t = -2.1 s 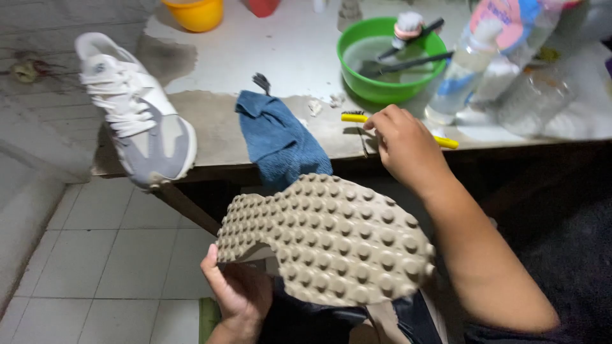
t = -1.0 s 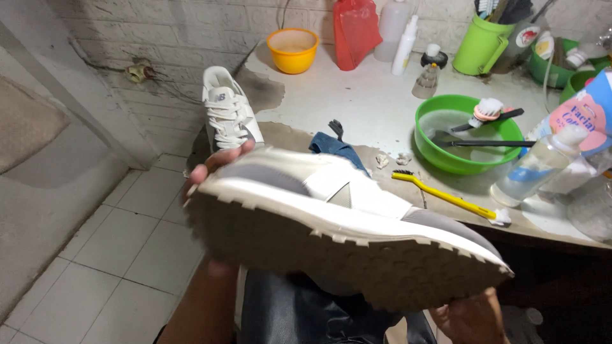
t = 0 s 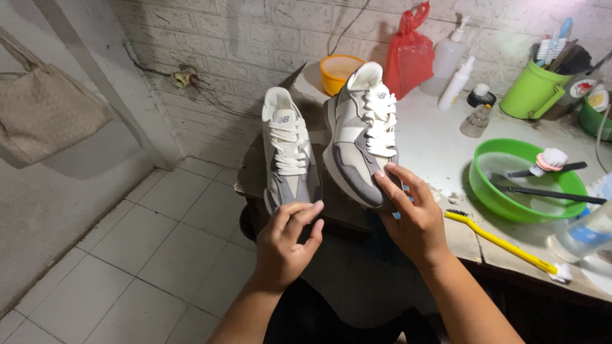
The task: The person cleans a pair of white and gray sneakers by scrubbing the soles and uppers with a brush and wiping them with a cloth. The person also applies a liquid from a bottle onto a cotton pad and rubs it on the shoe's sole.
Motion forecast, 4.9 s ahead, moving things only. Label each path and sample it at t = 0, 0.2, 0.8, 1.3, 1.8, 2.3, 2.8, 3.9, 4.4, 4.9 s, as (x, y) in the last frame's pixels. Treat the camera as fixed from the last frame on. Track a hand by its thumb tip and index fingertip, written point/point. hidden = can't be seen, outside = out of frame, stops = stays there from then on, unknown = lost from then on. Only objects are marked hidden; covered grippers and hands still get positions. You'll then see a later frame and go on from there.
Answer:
white and gray sneaker: (361, 139) (356, 145) (331, 132) (314, 136) (299, 140) stops
white and gray sneaker: (289, 151) (291, 157) (250, 160) (268, 191) (453, 306) (452, 342) (438, 332) (394, 274) (407, 270) (382, 257)
left hand: (319, 219)/(320, 205) (309, 220)/(318, 195) (276, 220)/(252, 205) (247, 289)/(244, 287) outside/(334, 326) (423, 284)/(430, 244) (428, 282)/(400, 274) (369, 228)/(356, 228) (383, 222)/(366, 224) (358, 207)/(344, 214)
right hand: (386, 201)/(378, 177) (377, 200)/(370, 177) (349, 188)/(331, 166) (325, 212)/(331, 167) outside/(502, 287) outside/(514, 314) (520, 339)/(460, 293) (545, 274)/(551, 265) (501, 219)/(513, 201) (477, 207)/(482, 202)

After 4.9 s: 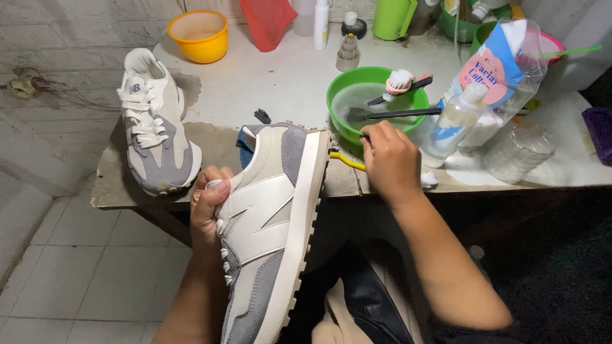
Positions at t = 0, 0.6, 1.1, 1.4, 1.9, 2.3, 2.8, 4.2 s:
white and gray sneaker: (270, 225) (285, 220) (281, 221) (275, 222) (285, 230) (293, 236) (293, 277) (350, 293)
black cleaning brush: (397, 114) (397, 114) (376, 118) (385, 129) (399, 139) (407, 134) (424, 141) (413, 302)
left hand: (229, 183)/(217, 195) (245, 173)/(234, 188) (240, 173)/(231, 190) (235, 178)/(226, 192) (241, 186)/(229, 202) (255, 190)/(243, 205) (266, 225)/(249, 236) (335, 307)/(347, 303)
right hand: (362, 141)/(364, 136) (352, 126)/(359, 129) (374, 123)/(375, 117) (400, 138)/(391, 129) (408, 148)/(395, 135) (408, 143)/(397, 127) (430, 147)/(427, 123) (398, 294)/(411, 304)

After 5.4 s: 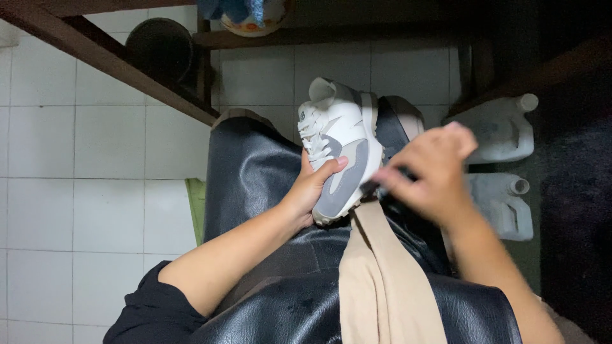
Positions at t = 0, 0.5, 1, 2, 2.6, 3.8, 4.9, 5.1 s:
white and gray sneaker: (341, 151) (341, 148) (339, 147) (354, 135) (371, 137) (367, 141) (361, 152) (361, 153)
black cleaning brush: (406, 174) (384, 196) (414, 165) (450, 150) (425, 187) (409, 196) (424, 157) (404, 180)
left hand: (351, 156)/(321, 137) (352, 154)/(319, 135) (354, 154)/(315, 135) (361, 148)/(328, 119) (361, 160)/(348, 131) (361, 163)/(340, 130) (341, 177)/(335, 134) (340, 182)/(337, 137)
right hand: (374, 169)/(391, 169) (351, 196)/(369, 193) (382, 160)/(398, 160) (413, 153)/(423, 154) (385, 189)/(401, 185) (382, 190)/(395, 192) (399, 148)/(408, 157) (377, 175)/(389, 178)

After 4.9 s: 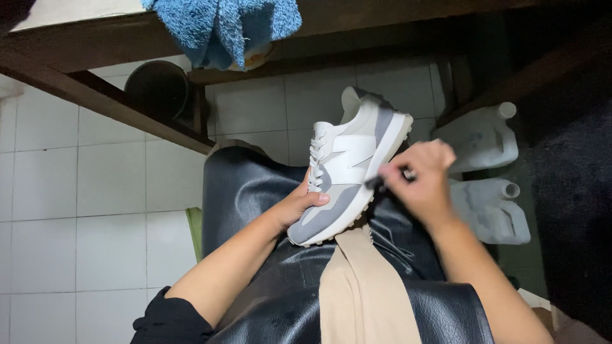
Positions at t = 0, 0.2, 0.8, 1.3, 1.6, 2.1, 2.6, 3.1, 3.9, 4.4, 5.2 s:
black cleaning brush: (406, 172) (390, 195) (397, 191) (429, 162) (443, 152) (424, 170) (446, 138) (427, 154) (453, 130) (427, 156) (463, 129)
left hand: (332, 197)/(324, 156) (331, 202)/(325, 159) (327, 202)/(324, 159) (327, 203)/(323, 157) (328, 204)/(325, 159) (322, 209)/(324, 162) stops
right hand: (382, 166)/(391, 173) (363, 193)/(376, 195) (371, 187)/(383, 193) (406, 153)/(416, 161) (415, 145)/(424, 155) (396, 168)/(408, 172) (416, 135)/(425, 142) (400, 145)/(411, 152) (423, 128)/(434, 133) (401, 151)/(411, 156) (433, 128)/(444, 131)

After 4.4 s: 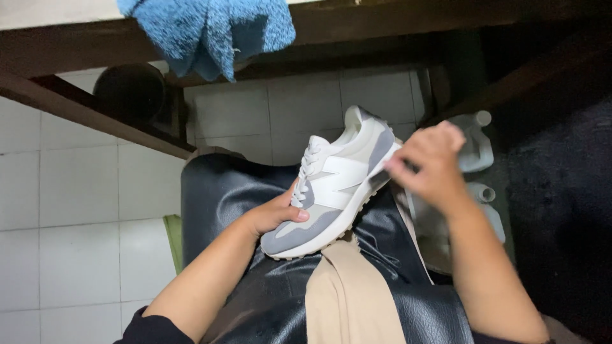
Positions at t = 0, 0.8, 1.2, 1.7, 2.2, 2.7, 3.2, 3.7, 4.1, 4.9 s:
black cleaning brush: (413, 164) (447, 139) (430, 157) (450, 144) (409, 183) (425, 162) (443, 144) (401, 173) (428, 148) (409, 168)
right hand: (388, 159)/(397, 164) (418, 137)/(429, 140) (404, 156)/(411, 160) (424, 142)/(433, 148) (382, 181)/(392, 182) (401, 158)/(408, 164) (418, 139)/(425, 146) (377, 171)/(387, 174) (402, 145)/(410, 151) (385, 164)/(393, 169)

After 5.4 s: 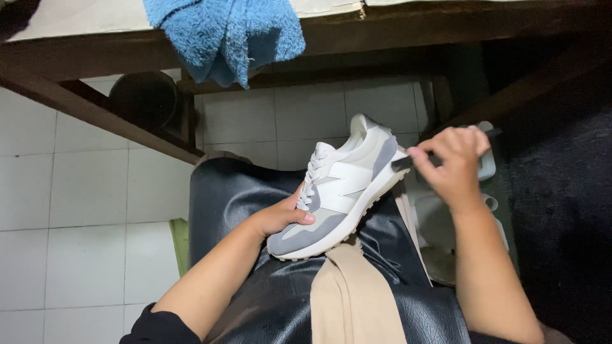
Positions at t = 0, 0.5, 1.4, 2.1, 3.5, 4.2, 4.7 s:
black cleaning brush: (440, 153) (404, 181) (429, 159) (412, 173) (414, 168) (411, 179) (463, 143)
right hand: (413, 150)/(420, 154) (381, 179)/(392, 181) (404, 159)/(411, 164) (389, 170)/(398, 173) (389, 166)/(400, 169) (389, 179)/(400, 183) (436, 141)/(445, 148)

